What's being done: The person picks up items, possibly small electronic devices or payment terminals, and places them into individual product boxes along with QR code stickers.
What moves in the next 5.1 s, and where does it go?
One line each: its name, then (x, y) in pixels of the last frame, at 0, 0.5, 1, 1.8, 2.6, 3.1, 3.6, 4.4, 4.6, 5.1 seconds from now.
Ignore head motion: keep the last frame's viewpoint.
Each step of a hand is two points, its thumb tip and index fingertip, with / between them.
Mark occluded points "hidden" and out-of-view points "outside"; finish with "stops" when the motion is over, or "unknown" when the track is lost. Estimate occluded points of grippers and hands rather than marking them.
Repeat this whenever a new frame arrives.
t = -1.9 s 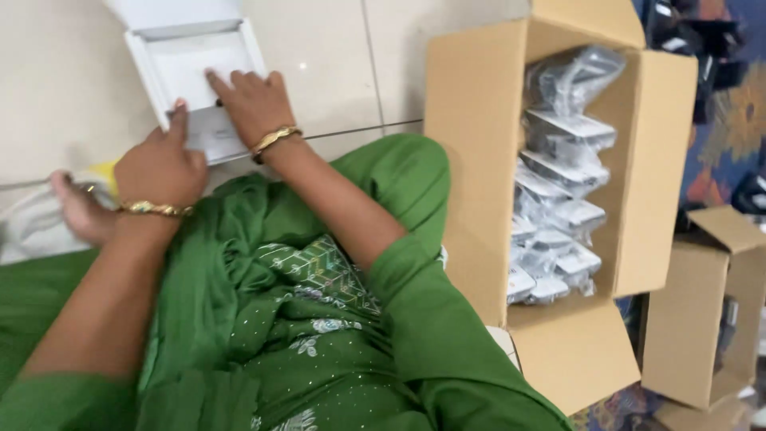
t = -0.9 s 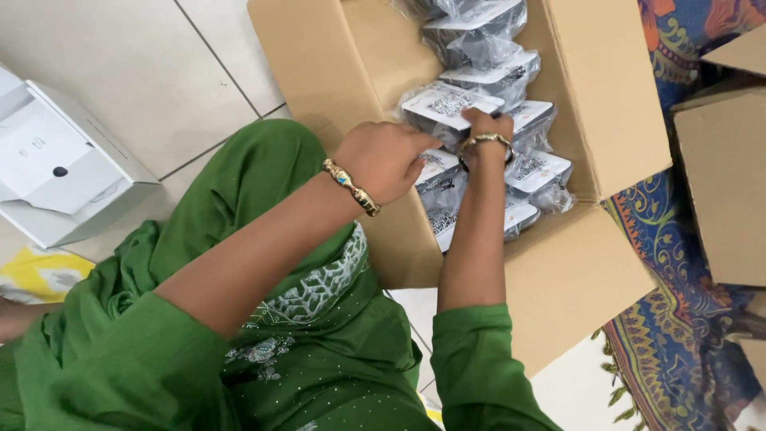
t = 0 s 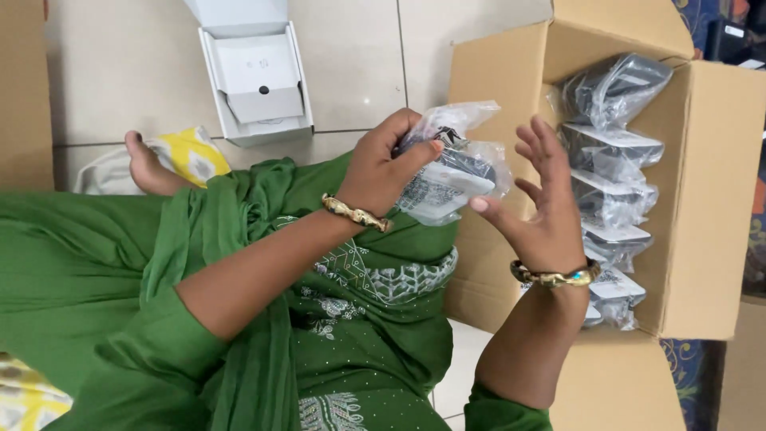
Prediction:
plastic-wrapped payment device (first): (446, 174) (451, 198) (436, 170) (281, 33) (283, 23) (241, 36) (241, 36) (241, 36) (241, 36) hidden
QR code sticker (first): hidden hidden hidden hidden hidden hidden outside outside outside (272, 5)
left hand: (441, 152)/(432, 147) (441, 163)/(429, 135) (419, 137)/(424, 148) (274, 92)/(229, 13) (270, 99)/(258, 33) outside outside outside (118, 76)/outside (261, 81)/(218, 1)
right hand: (473, 204)/(541, 120) (469, 169)/(485, 142) (471, 132)/(469, 121) (293, 9)/outside (293, 62)/(307, 12) outside outside outside outside (314, 35)/outside

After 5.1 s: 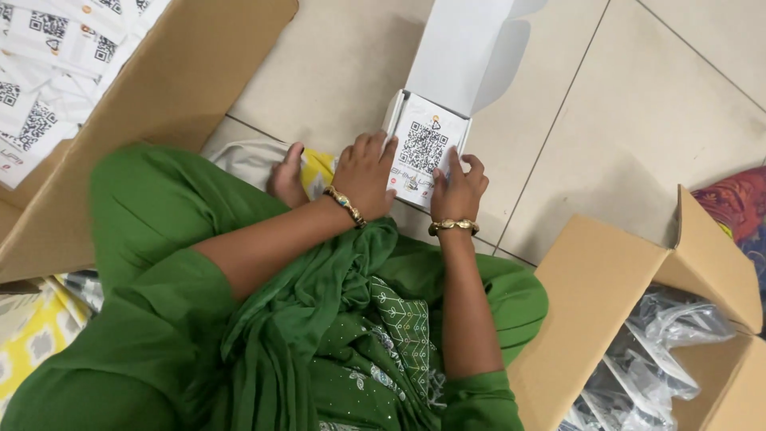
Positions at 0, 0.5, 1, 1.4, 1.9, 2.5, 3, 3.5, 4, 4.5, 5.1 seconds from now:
white product box (first): (426, 150) (426, 165) (424, 158) (412, 152) (408, 160) (414, 143) (401, 128) (407, 129) (412, 132) (411, 132) (411, 150)
left hand: (393, 192)/(392, 137) (410, 207)/(412, 155) (402, 203)/(400, 164) (396, 150)/(389, 70) (381, 160)/(405, 86) (351, 141)/(392, 127) (366, 182)/(351, 174) (362, 190)/(342, 176) (376, 165)/(403, 135) (383, 172)/(399, 149) (363, 195)/(395, 178)
right hand: (438, 174)/(455, 150) (515, 103)/(491, 113) (481, 131)/(494, 108) (461, 149)/(480, 118) (454, 153)/(475, 121) (475, 192)/(443, 151) (403, 197)/(409, 187) (406, 201)/(421, 176) (406, 193)/(417, 141) (414, 188)/(415, 155) (420, 205)/(408, 169)

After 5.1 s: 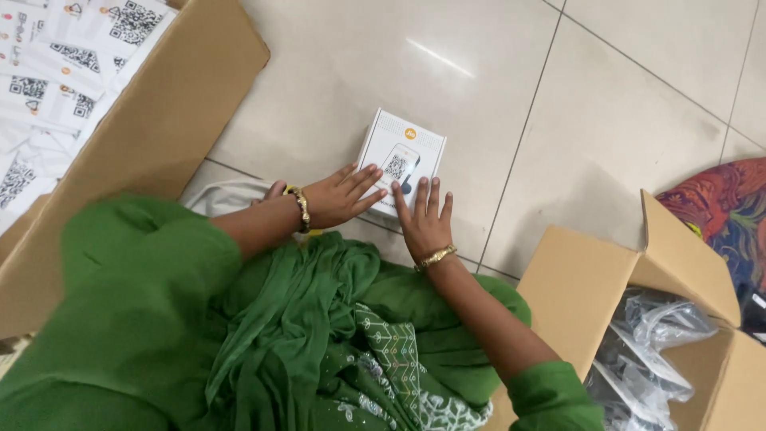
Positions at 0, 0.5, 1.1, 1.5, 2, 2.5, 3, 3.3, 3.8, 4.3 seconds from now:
white product box (first): (400, 163) (418, 196) hidden hidden hidden hidden hidden hidden hidden hidden
white product box (second): outside outside outside outside outside outside outside outside (416, 158) (401, 161)
left hand: (354, 206)/(383, 189) (371, 234)/(397, 224) (474, 156)/(491, 135) (294, 278)/(300, 238) outside outside outside outside (358, 144)/(332, 114) (381, 181)/(356, 144)
right hand: (410, 215)/(396, 180) (415, 246)/(397, 234) (478, 172)/(482, 161) (382, 237)/(381, 209) outside (17, 320)/outside outside (137, 269)/(160, 165) (440, 194)/(439, 183) (412, 201)/(414, 201)

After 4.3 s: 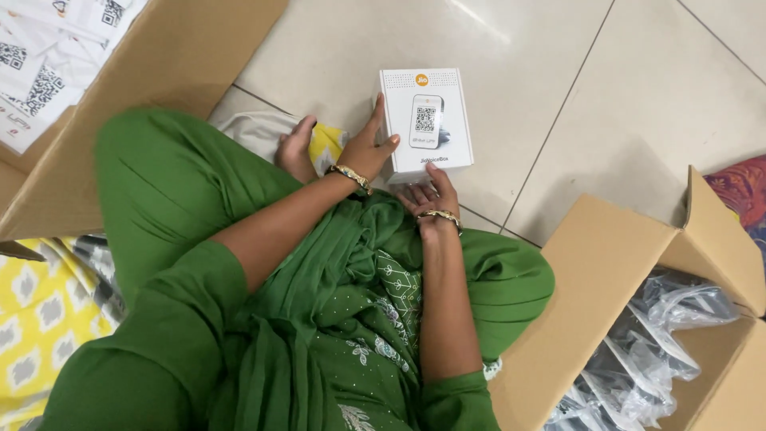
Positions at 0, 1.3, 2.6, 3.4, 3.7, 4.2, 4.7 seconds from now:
white product box (second): (425, 120) (443, 153) (442, 142) (442, 144) (441, 148) stops
left hand: (401, 141)/(377, 92) (402, 146)/(413, 119) (392, 171)/(417, 116) (386, 172)/(413, 117) (386, 174)/(412, 120) stops
right hand: (432, 168)/(429, 167) (575, 55)/(595, 47) (425, 178)/(439, 142) (418, 183)/(445, 110) (422, 184)/(448, 112) (425, 180)/(446, 117) (427, 166)/(437, 127)

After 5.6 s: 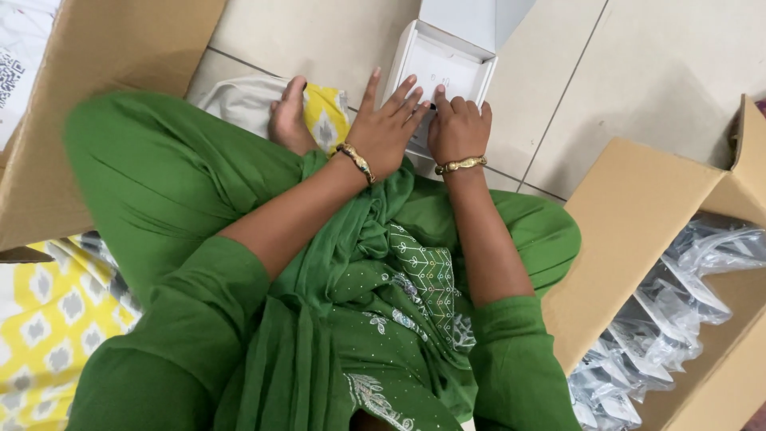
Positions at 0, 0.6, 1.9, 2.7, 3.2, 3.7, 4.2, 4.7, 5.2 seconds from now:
white product box (second): (439, 91) (372, 101) (475, 107) stops
plastic-wrapped payment device (second): hidden hidden outside (686, 336) (538, 243) (489, 91) (484, 97) stops
left hand: (404, 133)/(426, 100) (373, 144)/(394, 117) outside (763, 322)/outside (587, 199)/(572, 196) (485, 56)/(489, 63) (468, 146)/(486, 72) (470, 155)/(476, 84) (462, 152)/(466, 78)
right hand: (439, 114)/(439, 90) (543, 203)/(550, 184) outside (699, 341)/(735, 326) (587, 243)/(590, 218) (535, 48)/(516, 60) (513, 63)/(539, 60) (479, 121)/(509, 84) (482, 124)/(512, 87)

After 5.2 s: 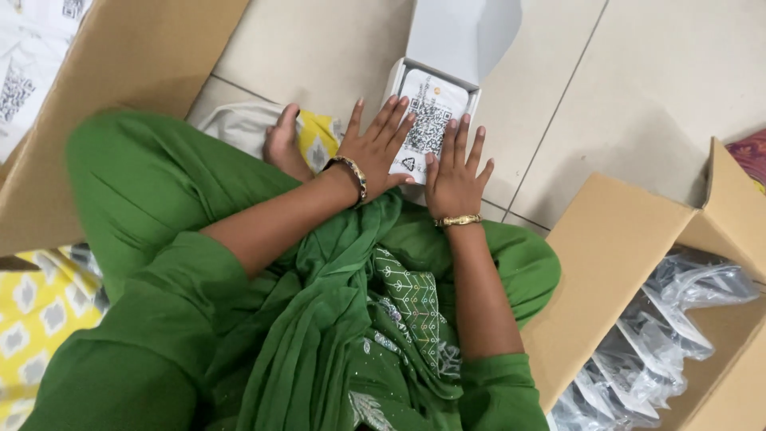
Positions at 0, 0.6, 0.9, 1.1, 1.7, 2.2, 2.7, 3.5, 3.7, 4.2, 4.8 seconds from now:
QR code sticker (second): hidden outside outside outside outside outside outside (388, 177) (387, 169) (402, 154) (401, 154)
left hand: (414, 180)/(411, 112) (384, 182)/(398, 134) (260, 115)/(261, 61) (65, 37)/(57, 0) outside outside unknown
right hand: (431, 153)/(456, 118) (415, 172)/(431, 138) (321, 104)/(332, 71) (160, 3)/outside (28, 79)/(58, 86) (7, 95)/(23, 97) (109, 83)/(98, 60) (442, 184)/(472, 146) (422, 180)/(427, 171) (438, 159)/(440, 160) (427, 165)/(448, 140)

